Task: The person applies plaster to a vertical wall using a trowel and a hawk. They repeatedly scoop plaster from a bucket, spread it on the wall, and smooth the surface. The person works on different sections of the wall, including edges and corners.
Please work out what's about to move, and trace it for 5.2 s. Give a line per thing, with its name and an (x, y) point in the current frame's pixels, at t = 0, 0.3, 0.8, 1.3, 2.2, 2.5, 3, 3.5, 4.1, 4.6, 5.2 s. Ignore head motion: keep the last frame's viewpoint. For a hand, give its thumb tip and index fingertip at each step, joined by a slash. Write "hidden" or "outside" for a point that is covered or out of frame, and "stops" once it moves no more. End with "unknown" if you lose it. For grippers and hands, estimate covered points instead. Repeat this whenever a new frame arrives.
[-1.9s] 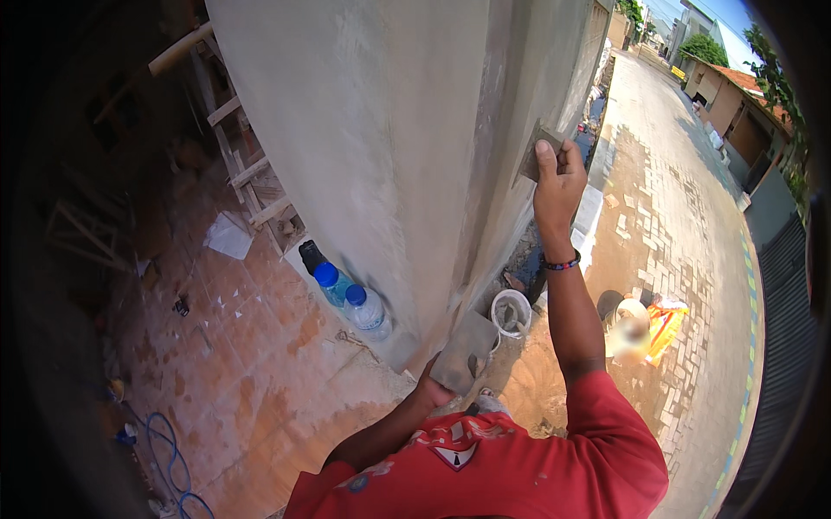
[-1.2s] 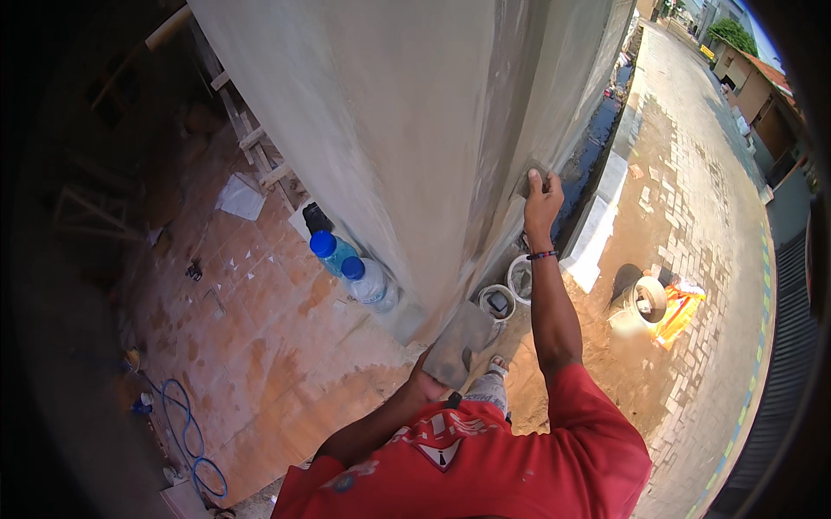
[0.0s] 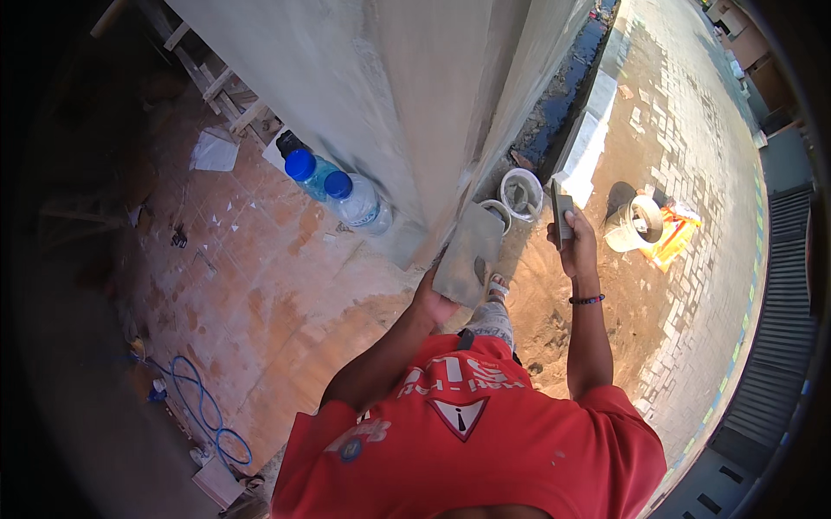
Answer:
large rectangular plastering trowel (hawk): (469, 256) (482, 257) (475, 264) (482, 267) (474, 275) (465, 287) (436, 303) stops
small block-handled finishing trowel: (561, 214) (563, 261) (531, 283) (521, 286) (523, 290) (549, 254) (501, 187) (502, 144) (503, 151) (495, 169) (498, 158)
left hand: (446, 257)/(466, 251) (463, 253)/(484, 248) (456, 253)/(485, 254) (460, 253)/(486, 253) (456, 263)/(482, 245) (445, 274)/(475, 261) (411, 293)/(436, 279) (410, 291)/(430, 283) (404, 291)/(428, 278) stops
right hand: (569, 211)/(559, 204) (580, 258)/(559, 249) (527, 311)/(549, 266) (525, 313)/(533, 266) (527, 308)/(534, 289) (547, 273)/(560, 263) (490, 200)/(509, 183) (488, 161)/(513, 146) (486, 169)/(511, 151) (483, 182)/(503, 166) (486, 173)/(508, 155)

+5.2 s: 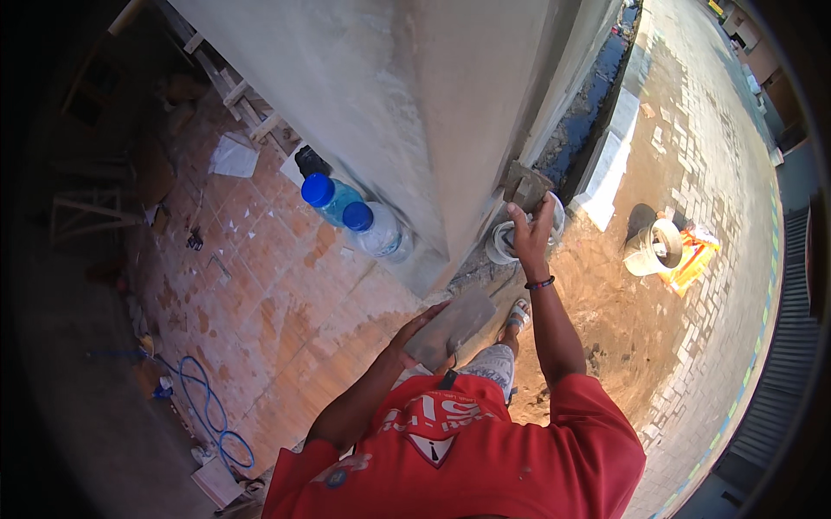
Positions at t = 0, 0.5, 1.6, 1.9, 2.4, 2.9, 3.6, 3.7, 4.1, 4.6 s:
large rectangular plastering trowel (hawk): (449, 328) (452, 329) (454, 327) (456, 324) (469, 321) (479, 316) (474, 326) (474, 327) (479, 326) (473, 330)
small block-handled finishing trowel: (526, 186) (525, 186) (526, 191) (554, 183) (535, 160) (559, 150) (540, 168) (539, 173) (553, 168) (544, 201)
left hand: (427, 317)/(450, 303) (429, 317)/(453, 302) (432, 319)/(455, 303) (434, 316)/(456, 299) (448, 314)/(464, 299) (454, 312)/(471, 295) (449, 318)/(467, 302) (451, 322)/(470, 306) (455, 318)/(473, 302) (448, 323)/(471, 303)
right hand: (513, 201)/(536, 182) (511, 199)/(536, 183) (517, 207)/(538, 187) (543, 192)/(570, 170) (530, 169)/(540, 154) (549, 150)/(557, 144) (532, 171)/(540, 165) (530, 176)/(538, 170) (547, 168)/(549, 166) (556, 215)/(556, 197)

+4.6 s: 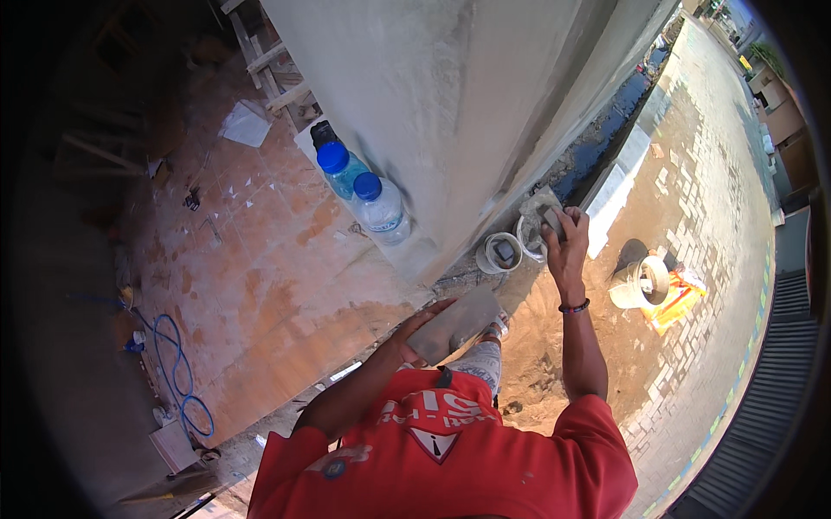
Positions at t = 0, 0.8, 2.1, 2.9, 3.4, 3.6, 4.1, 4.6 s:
large rectangular plastering trowel (hawk): (454, 324) (495, 312) (507, 301) (511, 313) (513, 322) (510, 322) (505, 321) (500, 332)
small block-handled finishing trowel: (543, 211) (524, 187) (562, 126) (576, 169) (539, 173) (529, 191) (540, 210) (527, 165)
left hand: (432, 313)/(456, 298) (469, 310)/(489, 288) (485, 308)/(495, 279) (488, 319)/(497, 296) (491, 326)/(497, 308) (487, 331)/(494, 309) (482, 330)/(488, 310) (475, 337)/(486, 321)
right hand: (552, 226)/(555, 210) (538, 196)/(526, 187) (574, 119)/(557, 116) (581, 176)/(587, 155) (544, 184)/(550, 165) (533, 199)/(537, 183) (549, 212)/(543, 197) (530, 175)/(536, 162)

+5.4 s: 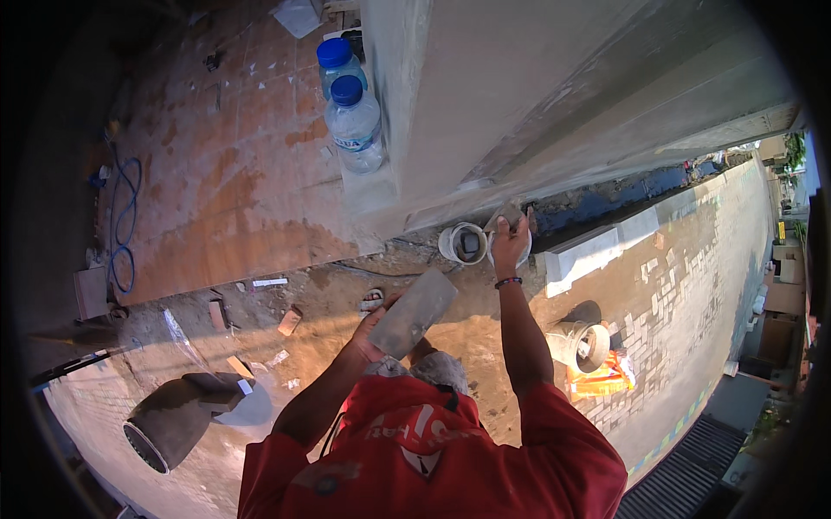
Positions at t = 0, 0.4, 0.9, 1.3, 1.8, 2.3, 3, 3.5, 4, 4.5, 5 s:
large rectangular plastering trowel (hawk): (414, 313) (421, 310) (444, 306) (446, 308) (439, 304) (432, 309) (435, 295) (442, 299) (442, 314) (434, 315) (453, 310)
small block-handled finishing trowel: (506, 215) (548, 239) (530, 198) (532, 161) (677, 88) (529, 181) (658, 95) (642, 198) (577, 157) (536, 215) (561, 188)
left hand: (385, 306)/(407, 293) (391, 303)/(418, 284) (418, 315)/(433, 288) (419, 318)/(431, 287) (413, 313)/(426, 281) (404, 318)/(417, 287) (409, 304)/(419, 278) (415, 306)/(429, 281) (418, 319)/(429, 297) (411, 317)/(425, 297) (430, 312)/(442, 291)
right hand: (506, 217)/(521, 208) (571, 248)/(558, 226) (545, 200)/(528, 191) (541, 157)/(532, 151) (702, 70)/(663, 46) (542, 169)/(524, 166) (691, 78)/(654, 59) (653, 202)/(655, 161) (577, 172)/(601, 152) (547, 226)/(547, 204) (560, 202)/(569, 191)

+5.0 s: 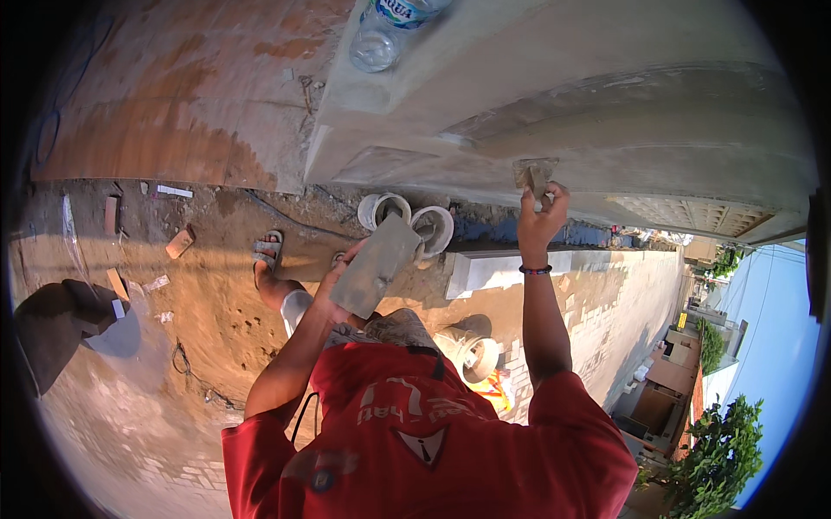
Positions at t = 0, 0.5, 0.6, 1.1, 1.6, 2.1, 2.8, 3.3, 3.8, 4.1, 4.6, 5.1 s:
large rectangular plastering trowel (hawk): (375, 266) (370, 267) (370, 264) (378, 257) (388, 247) (381, 240) (377, 240) (387, 237) (380, 249) (380, 255) (383, 245) (377, 250)
small block-handled finishing trowel: (536, 176) (534, 163) (538, 169) (542, 193) (535, 158) (594, 140) (594, 140) (771, 188) (618, 160) (543, 157) (581, 147) (600, 136)
left hand: (351, 259)/(368, 241) (342, 263)/(362, 245) (341, 260)/(362, 242) (350, 255)/(370, 233) (362, 242)/(383, 221) (357, 235)/(373, 216) (349, 238)/(371, 218) (363, 227)/(385, 210) (352, 242)/(372, 226) stops
right hand: (530, 189)/(544, 182) (535, 179)/(545, 157) (535, 181)/(549, 160) (551, 207)/(556, 184) (562, 158)/(535, 142) (626, 137)/(593, 114) (621, 138)/(595, 122) (782, 208)/(783, 151) (607, 162)/(639, 159) (541, 163)/(561, 156) (572, 153)/(600, 148) (592, 144)/(619, 140)

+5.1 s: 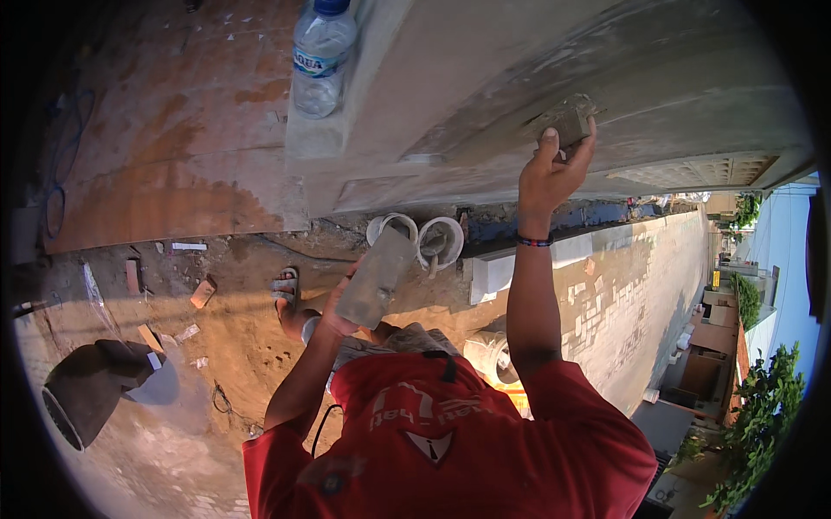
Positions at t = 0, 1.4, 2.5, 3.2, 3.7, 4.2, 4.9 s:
large rectangular plastering trowel (hawk): (375, 278) (370, 270) (385, 255) (408, 260) (379, 259) (349, 268) (341, 255)
small block-handled finishing trowel: (565, 122) (466, 201) (433, 261) (481, 242) (480, 223) (471, 189) (466, 179)
left hand: (352, 277)/(366, 259) (340, 276)/(363, 264) (361, 264)/(368, 237) (390, 256)/(401, 237) (358, 260)/(377, 246) (332, 266)/(345, 256) (322, 249)/(344, 249)
right hand: (557, 133)/(587, 121) (462, 207)/(478, 189) (445, 284)/(449, 269) (485, 248)/(485, 235) (489, 234)/(492, 219) (460, 198)/(477, 194) (463, 182)/(474, 188)

